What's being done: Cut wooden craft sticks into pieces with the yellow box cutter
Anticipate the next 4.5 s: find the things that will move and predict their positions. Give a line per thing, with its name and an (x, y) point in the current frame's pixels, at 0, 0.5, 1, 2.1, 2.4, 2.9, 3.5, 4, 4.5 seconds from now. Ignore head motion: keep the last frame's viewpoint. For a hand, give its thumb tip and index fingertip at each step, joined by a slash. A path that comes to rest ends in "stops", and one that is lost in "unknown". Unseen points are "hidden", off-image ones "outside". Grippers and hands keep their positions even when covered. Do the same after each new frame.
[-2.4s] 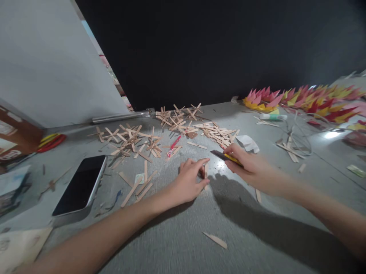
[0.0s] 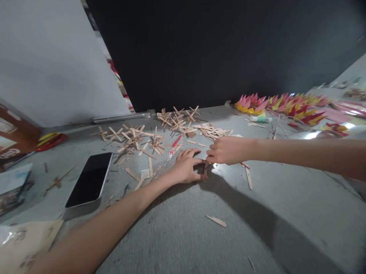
yellow box cutter: (210, 161) (213, 153) (215, 149) (216, 145) (228, 149) (214, 165) (215, 150) (209, 157) (208, 159)
wooden craft stick: (206, 170) (206, 170) (206, 170) (206, 171) (205, 172) (206, 173) (194, 153) (188, 146) (187, 146)
left hand: (208, 180)/(207, 166) (208, 180)/(207, 166) (208, 180)/(206, 167) (207, 182)/(205, 169) (206, 181)/(206, 167) (207, 181)/(208, 162) (198, 156)/(193, 142) (193, 148)/(189, 149) (193, 150)/(191, 150)
right hand: (216, 158)/(212, 160) (213, 156)/(212, 159) (212, 157)/(210, 160) (211, 158)/(207, 161) (215, 164)/(211, 164) (219, 167)/(224, 171) (210, 149)/(206, 143) (208, 161)/(199, 150) (207, 162)/(197, 150)

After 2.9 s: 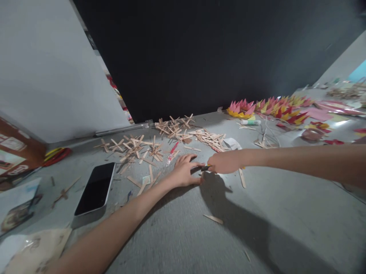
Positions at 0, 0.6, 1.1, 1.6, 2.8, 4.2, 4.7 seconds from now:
yellow box cutter: (209, 167) (209, 154) (204, 161) (203, 163) (206, 160) (203, 162) (207, 168)
wooden craft stick: (202, 176) (190, 158) (184, 151) (183, 152) (186, 152) stops
left hand: (204, 183)/(204, 165) (194, 160)/(189, 147) (189, 153)/(186, 155) stops
right hand: (214, 169)/(218, 172) (204, 153)/(200, 148) (203, 164)/(194, 154) (203, 165)/(193, 155) (203, 163)/(196, 155) stops

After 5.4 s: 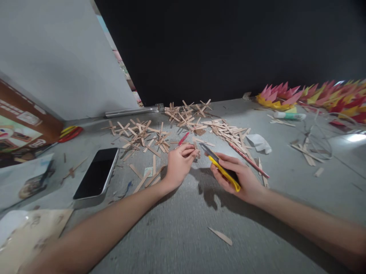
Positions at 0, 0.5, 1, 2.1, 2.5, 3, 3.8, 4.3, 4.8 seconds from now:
yellow box cutter: (222, 169) (221, 162) (214, 162) (224, 151) (221, 157) (222, 153) (220, 163) (215, 162) (225, 157)
wooden craft stick: (196, 148) (211, 161) (210, 165) (204, 153) (209, 159) (203, 154) (209, 157) (208, 157) (199, 150)
left hand: (200, 151)/(197, 150) (211, 169)/(213, 163) (212, 168)/(213, 163) (209, 158)/(205, 157) (210, 165)/(210, 162) (207, 158)/(203, 158) (209, 168)/(208, 162) (210, 166)/(207, 165) (203, 152)/(199, 153)
right hand: (218, 160)/(214, 160) (213, 163)/(212, 160) (218, 162)/(211, 159) (215, 150)/(222, 158) (209, 159)/(213, 162) (216, 155)/(216, 153) (219, 163)/(210, 160) (215, 164)/(210, 158) (217, 159)/(222, 159)

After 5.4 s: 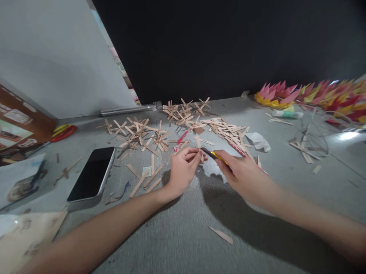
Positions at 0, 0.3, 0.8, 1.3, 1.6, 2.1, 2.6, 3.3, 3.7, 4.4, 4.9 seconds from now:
yellow box cutter: (219, 158) (218, 158) (218, 160) (219, 176) (224, 171) (220, 155) (223, 154) (219, 155) (218, 158) stops
wooden craft stick: (200, 148) (200, 148) (199, 147) (198, 147) (198, 148) (201, 144) (200, 151) (190, 141) (197, 142) stops
left hand: (204, 151)/(201, 153) (204, 152)/(202, 154) (204, 151)/(201, 155) (203, 151)/(199, 154) (204, 151)/(199, 154) (202, 150)/(200, 151) (209, 155)/(207, 156) (199, 145)/(198, 151) (203, 147)/(202, 158) stops
right hand: (218, 161)/(213, 157) (218, 163)/(214, 159) (215, 162)/(212, 166) (208, 161)/(212, 168) (214, 157)/(216, 168) (220, 158)/(210, 147) (211, 156)/(222, 165) (216, 159)/(209, 148) (217, 160)/(206, 147) (215, 162)/(206, 150) (210, 161)/(205, 152)

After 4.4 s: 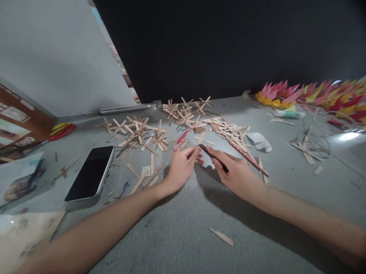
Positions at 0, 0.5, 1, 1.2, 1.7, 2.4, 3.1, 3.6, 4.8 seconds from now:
yellow box cutter: (218, 161) (217, 160) (215, 173) (215, 174) (229, 152) (216, 161) (213, 159) (208, 163) (215, 159)
wooden craft stick: (200, 143) (198, 144) (198, 142) (197, 143) (201, 144) (210, 155) (209, 156) (204, 150) (209, 152)
left hand: (203, 148)/(202, 158) (202, 149)/(201, 158) (201, 149)/(200, 159) (201, 150)/(200, 159) (207, 151)/(207, 158) (213, 166)/(211, 173) (209, 166)/(213, 170) (210, 165)/(210, 162) (208, 163)/(208, 169)
right hand: (216, 162)/(206, 149) (211, 161)/(205, 152) (207, 161)/(206, 155) (207, 161)/(206, 156) (213, 155)/(213, 151) (218, 161)/(209, 158) (213, 161)/(210, 157) (211, 164)/(207, 160) (213, 161)/(208, 156)

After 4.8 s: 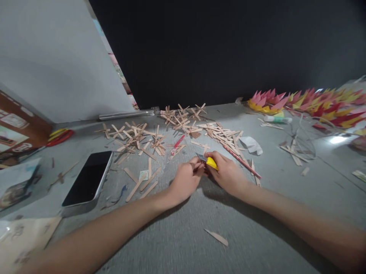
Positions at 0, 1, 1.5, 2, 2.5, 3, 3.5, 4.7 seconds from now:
yellow box cutter: (210, 162) (219, 157) (214, 160) (213, 161) (213, 163) (210, 177) hidden (211, 161)
wooden craft stick: (204, 155) (198, 151) (192, 144) (194, 145) (196, 146) (197, 146) (199, 152) (198, 151)
left hand: (203, 166)/(203, 172) (203, 157)/(202, 158) (198, 151)/(193, 147) (199, 152)/(195, 149) (199, 153)/(197, 148) (199, 153)/(197, 149) (200, 154)/(198, 157) (196, 153)/(197, 155)
right hand: (209, 164)/(204, 159) (211, 156)/(210, 157) (211, 163)/(206, 157) (210, 164)/(202, 154) (210, 164)/(201, 154) (203, 165)/(201, 160) unknown

